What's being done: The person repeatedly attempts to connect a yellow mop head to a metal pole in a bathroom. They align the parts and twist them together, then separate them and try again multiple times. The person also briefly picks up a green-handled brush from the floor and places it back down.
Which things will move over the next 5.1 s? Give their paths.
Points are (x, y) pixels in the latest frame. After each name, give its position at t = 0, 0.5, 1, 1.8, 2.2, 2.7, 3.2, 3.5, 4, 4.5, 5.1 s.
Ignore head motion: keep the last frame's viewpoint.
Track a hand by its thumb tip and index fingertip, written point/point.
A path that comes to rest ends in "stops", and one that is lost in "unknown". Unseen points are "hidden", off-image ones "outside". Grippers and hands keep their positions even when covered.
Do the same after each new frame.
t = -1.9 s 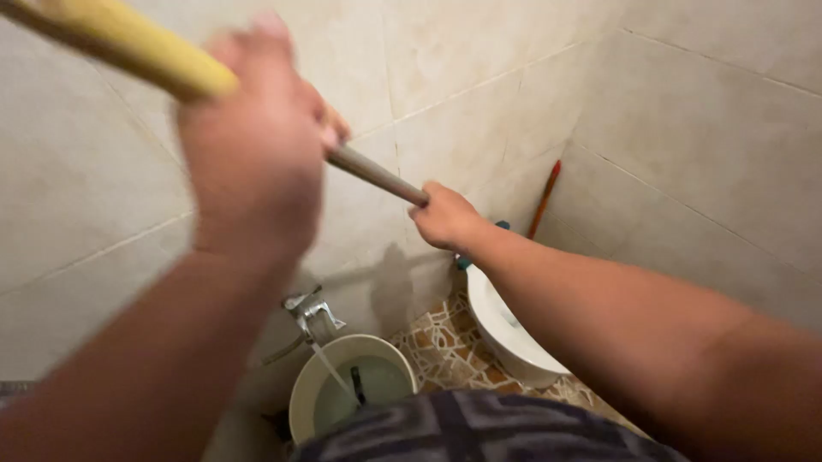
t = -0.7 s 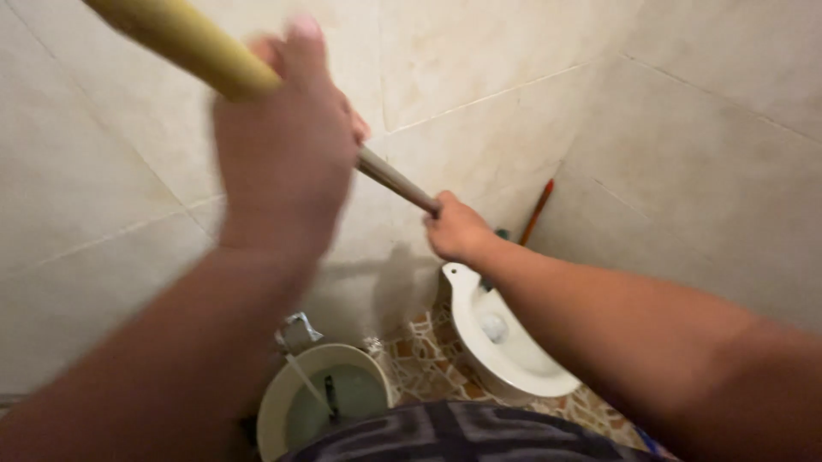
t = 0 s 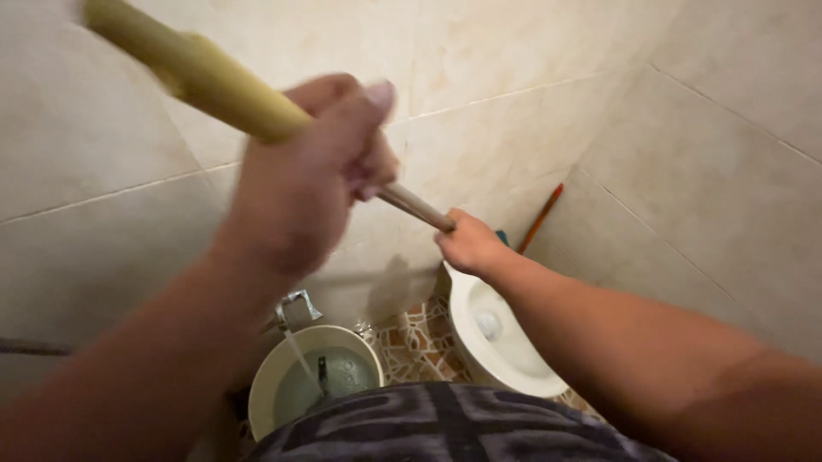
long scrub brush with yellow grip, metal pole and green head: (411, 204) (396, 197) (388, 200) (371, 208) (397, 215) (473, 248) (508, 254) (534, 250) (559, 251) (595, 272) (593, 273)
left hand: (384, 93)/(354, 152) (355, 60)/(330, 122) (325, 67)/(301, 128) (290, 92)/(268, 148) (342, 125)/(316, 181) (493, 199)/(454, 251) (575, 191)/(489, 241) (640, 189)/(545, 225) (674, 200)/(614, 246) (772, 257)/(701, 292) (709, 232)/(657, 264)
right hand: (440, 235)/(447, 232) (424, 224)/(434, 225) (417, 226)/(428, 230) (404, 233)/(413, 235) (420, 233)/(430, 233) (477, 261)/(486, 260) (503, 263)/(514, 269) (521, 257)/(532, 265) (532, 260)/(538, 262) (555, 271)/(563, 274) (563, 280)/(572, 284)

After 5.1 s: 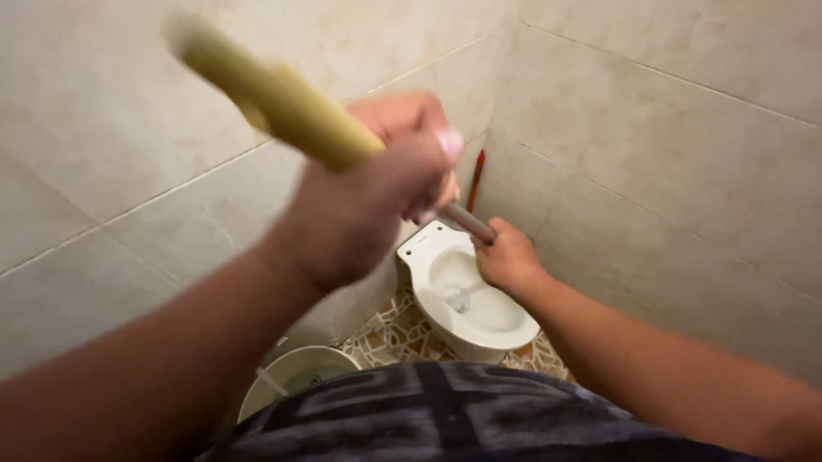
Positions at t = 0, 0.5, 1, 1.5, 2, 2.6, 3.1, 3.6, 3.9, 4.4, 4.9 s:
long scrub brush with yellow grip, metal pole and green head: (465, 221) (441, 215) (363, 203) (318, 234) (451, 399) outside outside outside (715, 345) (651, 315) (650, 331)
left hand: (451, 146)/(423, 183) (385, 63)/(342, 131) outside/(151, 106) (56, 50)/(155, 203) unknown
right hand: (471, 239)/(483, 241) (467, 243)/(482, 251) (403, 251)/(423, 258) (363, 279)/(386, 287) (435, 357)/(451, 342) (584, 448)/(548, 417) outside (554, 358)/(531, 342) (549, 324)/(549, 317) (533, 304)/(526, 295) (537, 307)/(526, 290)

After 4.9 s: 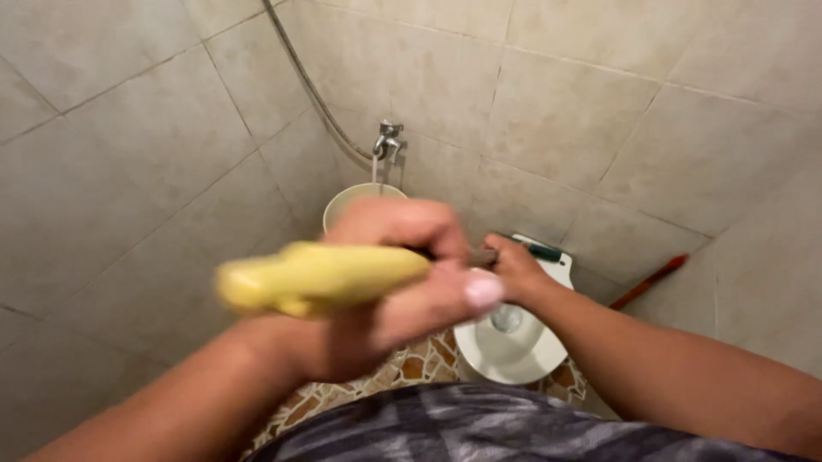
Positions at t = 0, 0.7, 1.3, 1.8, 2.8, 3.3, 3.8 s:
long scrub brush with yellow grip, metal pole and green head: (430, 263) (427, 238) (479, 243) (425, 224) (435, 253) (373, 253) (288, 254)
left hand: (479, 278)/(435, 296) (494, 246)/(442, 272) (514, 192)/(466, 247) (502, 222)/(470, 260) (338, 127)/(341, 196) (188, 69)/(201, 151) outside/(11, 128)
right hand: (469, 276)/(481, 264) (485, 265)/(485, 251) (490, 260)/(495, 263) (492, 248)/(490, 244) (492, 290)/(500, 292) (449, 299)/(456, 302) (377, 307)/(390, 312)

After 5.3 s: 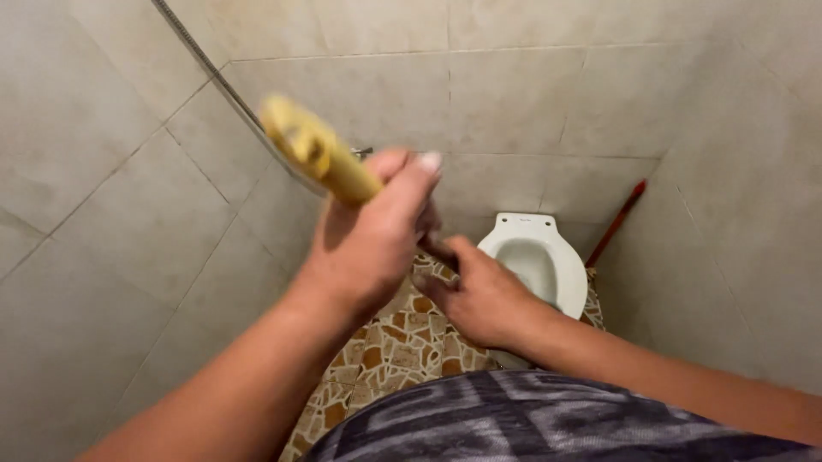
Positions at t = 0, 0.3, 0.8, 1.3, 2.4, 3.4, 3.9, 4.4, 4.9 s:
long scrub brush with yellow grip, metal pole and green head: (434, 249) (441, 253) (470, 273) (451, 251) (382, 170) (402, 208) (422, 209) (464, 210) (485, 210)
left hand: (430, 170)/(427, 218) (442, 187)/(436, 230) (479, 229)/(466, 255) (431, 159)/(418, 204) (420, 194)/(351, 262) (467, 160)/(420, 232) (494, 179)/(454, 219) (529, 173)/(498, 215) (480, 160)/(468, 207)
right hand: (415, 279)/(434, 250) (426, 269)/(439, 267) (458, 291)/(456, 280) (465, 278)/(478, 275) (416, 252)/(414, 213) (375, 221)/(385, 202) (408, 201)/(410, 185) (449, 209)/(449, 194) (488, 229)/(491, 230)

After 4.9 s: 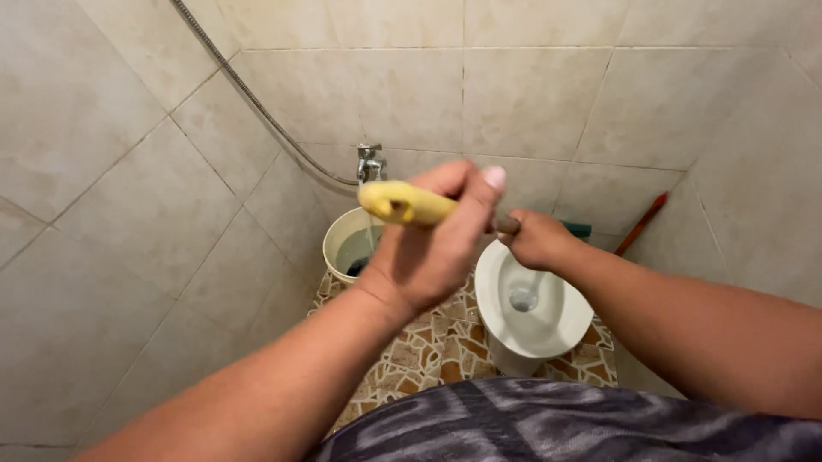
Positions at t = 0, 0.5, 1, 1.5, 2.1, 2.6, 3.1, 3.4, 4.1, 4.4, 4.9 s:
long scrub brush with yellow grip, metal pole and green head: (501, 223) (482, 251) (447, 244) (451, 268) (413, 247) (401, 259) (474, 245) (445, 191) (497, 221) (492, 241) (476, 263)
left hand: (505, 181)/(487, 228) (444, 156)/(440, 222) (431, 16)/(398, 171) (475, 92)/(409, 238) (320, 121)/(341, 180) (305, 150)/(324, 212) (654, 253)/(542, 299) (721, 210)/(596, 312) (651, 273)/(610, 318) (672, 293)/(560, 342) (498, 117)/(410, 223)
right hand: (500, 239)/(503, 240) (504, 275)/(517, 277) (446, 272)/(460, 276) (443, 273)/(460, 276) (457, 282)/(458, 278) (441, 288)/(450, 281) (510, 282)/(525, 278) (531, 285)/(535, 268) (573, 298)/(573, 284) (546, 285)/(546, 265) (469, 264)/(466, 250)

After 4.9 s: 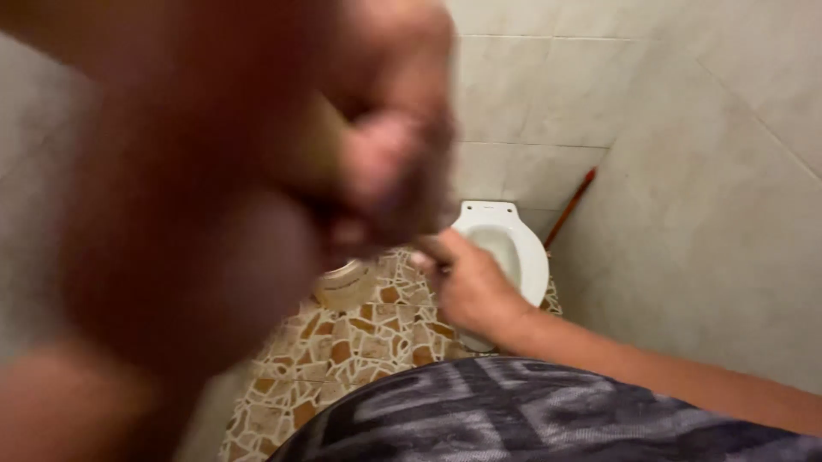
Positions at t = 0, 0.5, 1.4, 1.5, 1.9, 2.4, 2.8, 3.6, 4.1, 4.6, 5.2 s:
long scrub brush with yellow grip, metal pole and green head: (424, 246) (344, 239) (389, 230) (393, 216) (309, 189) (409, 201) (427, 198) (447, 196) (425, 234) (351, 251) (369, 254)
left hand: (419, 84)/(353, 184) (207, 90)/(264, 186) (355, 98)/(359, 187) (382, 99)/(366, 184) (416, 140)/(391, 203) (389, 124)/(384, 179) (421, 128)/(413, 173) (437, 110)/(433, 160) (366, 139)/(365, 204) (175, 75)/(230, 169) (272, 136)/(282, 202)
right hand: (420, 256)/(416, 244) (362, 256)/(382, 250) (386, 242)/(383, 226) (387, 231)/(384, 222) (391, 222)/(384, 215) (418, 221)/(423, 215) (437, 216)/(444, 216) (449, 221)/(459, 220) (454, 254)/(464, 256) (400, 288)/(406, 286) (401, 287)/(413, 289)

